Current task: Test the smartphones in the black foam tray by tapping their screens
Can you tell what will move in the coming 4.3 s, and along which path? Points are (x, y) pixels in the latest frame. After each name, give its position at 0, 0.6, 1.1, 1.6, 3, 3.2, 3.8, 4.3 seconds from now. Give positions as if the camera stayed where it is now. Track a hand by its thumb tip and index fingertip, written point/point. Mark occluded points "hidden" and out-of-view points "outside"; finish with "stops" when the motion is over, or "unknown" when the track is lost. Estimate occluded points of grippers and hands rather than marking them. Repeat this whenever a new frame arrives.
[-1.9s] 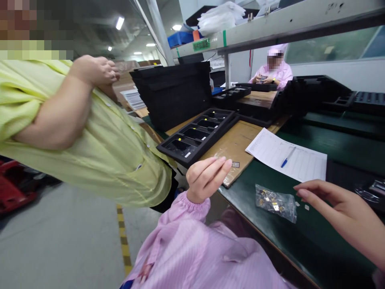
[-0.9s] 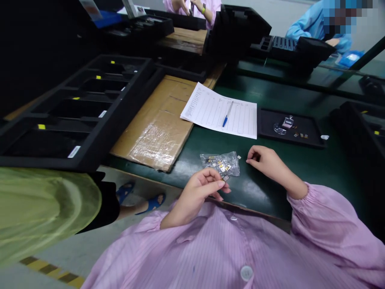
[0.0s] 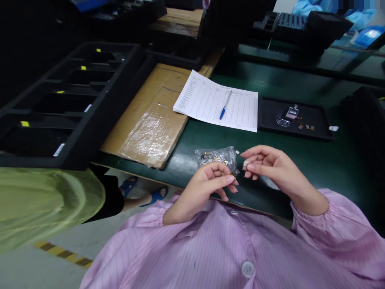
small dark SIM card tray: (236, 173) (237, 173) (243, 176) (242, 171) (243, 167) (244, 169) (226, 169) (224, 169)
tiny white SIM card: (245, 167) (242, 170) (244, 176) (243, 171) hidden hidden hidden hidden
left hand: (238, 178)/(228, 178) (241, 178)/(233, 179) (232, 184)/(239, 182) (231, 180)/(238, 178) (246, 170)/(239, 167) (246, 171)/(241, 167) (228, 170)/(226, 168) (229, 175)/(226, 170)
right hand: (245, 167)/(242, 159) (241, 172)/(242, 168) (246, 170)/(250, 172) (249, 168)/(251, 170) (242, 166)/(248, 167) (240, 170)/(247, 166) (220, 170)/(230, 168) (219, 170)/(227, 169)

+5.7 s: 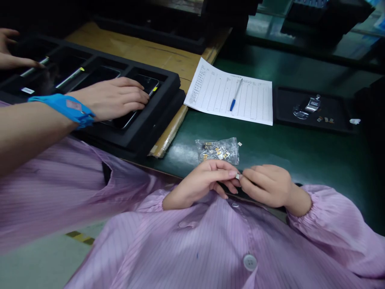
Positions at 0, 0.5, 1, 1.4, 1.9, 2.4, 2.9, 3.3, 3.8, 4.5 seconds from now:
small dark SIM card tray: (238, 176) (227, 163) (231, 161) (231, 161) (230, 158) (232, 158) (230, 156) (230, 155) (233, 158) (232, 161)
tiny white SIM card: (240, 144) hidden hidden hidden (241, 158) (241, 156) (246, 151) (244, 151) (238, 158) hidden
left hand: (241, 174)/(238, 178) (226, 164)/(223, 162) (229, 161)/(227, 161) (230, 160)/(227, 160) (229, 157)/(226, 158) (231, 157)/(228, 158) (228, 155)/(227, 156) (230, 156)/(227, 155) (234, 160)/(232, 158) (234, 162)/(230, 162)
right hand: (243, 182)/(241, 189) (241, 146)/(243, 148) (240, 145)/(240, 146) (240, 144)/(239, 144) (235, 158)/(241, 152) (236, 154)/(238, 155) (239, 150)/(241, 151) (241, 151)/(241, 144) (232, 161)/(237, 160) (226, 169)/(233, 162)

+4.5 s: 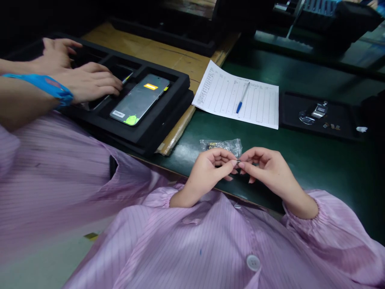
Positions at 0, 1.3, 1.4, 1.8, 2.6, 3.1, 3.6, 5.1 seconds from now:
clear plastic bag of small parts: (221, 146) (221, 146) (221, 146) (221, 146) (221, 146) (221, 146) (221, 146) (238, 160)
left hand: (240, 163)/(236, 162) (241, 164)/(237, 161) (241, 165)/(237, 162) (241, 168)/(240, 166) (240, 169)/(238, 166) (238, 167)/(239, 166) (241, 164)/(235, 171) (256, 177)/(230, 118)
right hand: (232, 169)/(238, 163) (237, 166)/(244, 165) (236, 167)/(244, 165) (239, 166)/(245, 167) (241, 168)/(245, 167) (240, 165)/(245, 166) (239, 166)/(241, 159) (263, 156)/(247, 150)

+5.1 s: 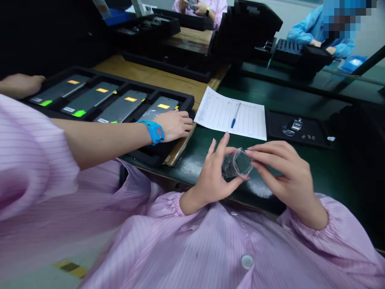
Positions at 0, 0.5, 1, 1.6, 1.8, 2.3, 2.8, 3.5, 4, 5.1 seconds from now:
clear plastic bag of small parts: (236, 165) (235, 160) (246, 155) (243, 158) (247, 150) (250, 134) (245, 136) (249, 137) (259, 147) (240, 164)
left hand: (251, 178)/(229, 133) (245, 173)/(223, 130) (260, 168)/(232, 116) (244, 146)/(244, 135) (245, 131)/(241, 130) (252, 111)/(241, 112) (251, 109)/(239, 112) (252, 104)/(243, 108) (248, 160)/(243, 142) (254, 176)/(253, 183)

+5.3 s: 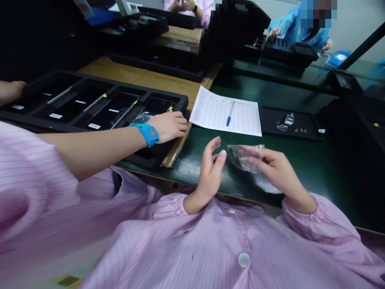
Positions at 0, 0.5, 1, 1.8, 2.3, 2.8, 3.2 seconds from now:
clear plastic bag of small parts: (245, 158) (252, 148) (251, 151) (246, 160) stops
left hand: (228, 152)/(225, 142) (235, 158)/(236, 144) (237, 162)/(236, 149) (236, 157)/(233, 157) (239, 159)/(230, 156) (235, 156)/(231, 159) (237, 158)/(237, 161)
right hand: (246, 157)/(239, 151) (260, 149)/(256, 146) (256, 152)/(253, 149) (251, 160)/(241, 161) (243, 162)/(237, 155) (243, 160)/(239, 161) (240, 162)/(238, 158)

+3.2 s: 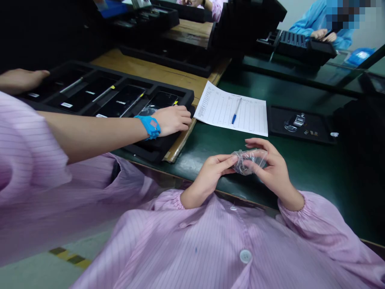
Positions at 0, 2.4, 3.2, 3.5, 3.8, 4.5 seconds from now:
clear plastic bag of small parts: (248, 161) (220, 145) (257, 162) (255, 160) (252, 163) (251, 174)
left hand: (240, 157)/(240, 160) (218, 142)/(223, 143) (252, 148)/(247, 148) (251, 150)/(246, 149) (250, 150)/(247, 153) (252, 166)/(250, 170)
right hand: (244, 162)/(241, 157) (176, 89)/(172, 99) (275, 152)/(273, 154) (276, 155)/(273, 157) (269, 159)/(268, 162) (255, 168)/(253, 172)

